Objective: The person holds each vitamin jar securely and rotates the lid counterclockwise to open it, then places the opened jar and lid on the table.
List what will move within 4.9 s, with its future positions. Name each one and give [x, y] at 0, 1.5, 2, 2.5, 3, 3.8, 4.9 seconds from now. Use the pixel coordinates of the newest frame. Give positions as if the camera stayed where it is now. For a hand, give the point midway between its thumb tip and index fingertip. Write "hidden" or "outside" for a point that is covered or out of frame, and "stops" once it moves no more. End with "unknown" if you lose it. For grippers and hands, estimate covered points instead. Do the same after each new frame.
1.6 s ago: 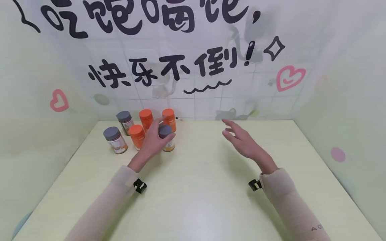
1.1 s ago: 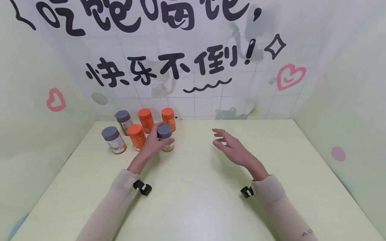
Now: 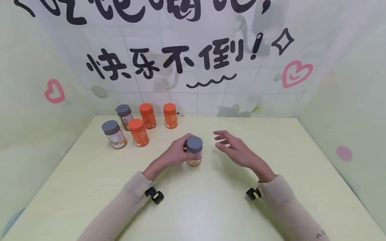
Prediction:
white-labeled vitamin jar: [194, 155] [200, 168] stops
gray lid with orange inside: [194, 144] [210, 157] stops
left hand: [194, 148] [206, 168] stops
right hand: [209, 138] [205, 161] [206, 160] [204, 160] [203, 157] [203, 155] [206, 160]

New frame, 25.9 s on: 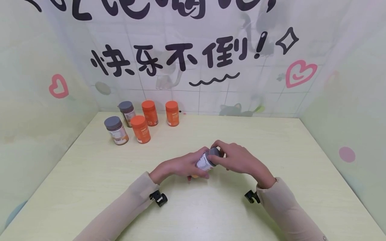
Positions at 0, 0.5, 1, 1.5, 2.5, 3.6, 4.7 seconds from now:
white-labeled vitamin jar: [204, 164] [204, 164] [204, 163] [204, 163] [205, 165] [245, 131] [250, 129]
gray lid with orange inside: [214, 155] [215, 155] [215, 155] [220, 151] [257, 127] [289, 124] [279, 125]
left hand: [205, 166] [205, 167] [206, 166] [206, 166] [206, 168] [244, 128] [237, 121]
right hand: [204, 155] [204, 156] [204, 154] [211, 154] [248, 127] [280, 122] [271, 123]

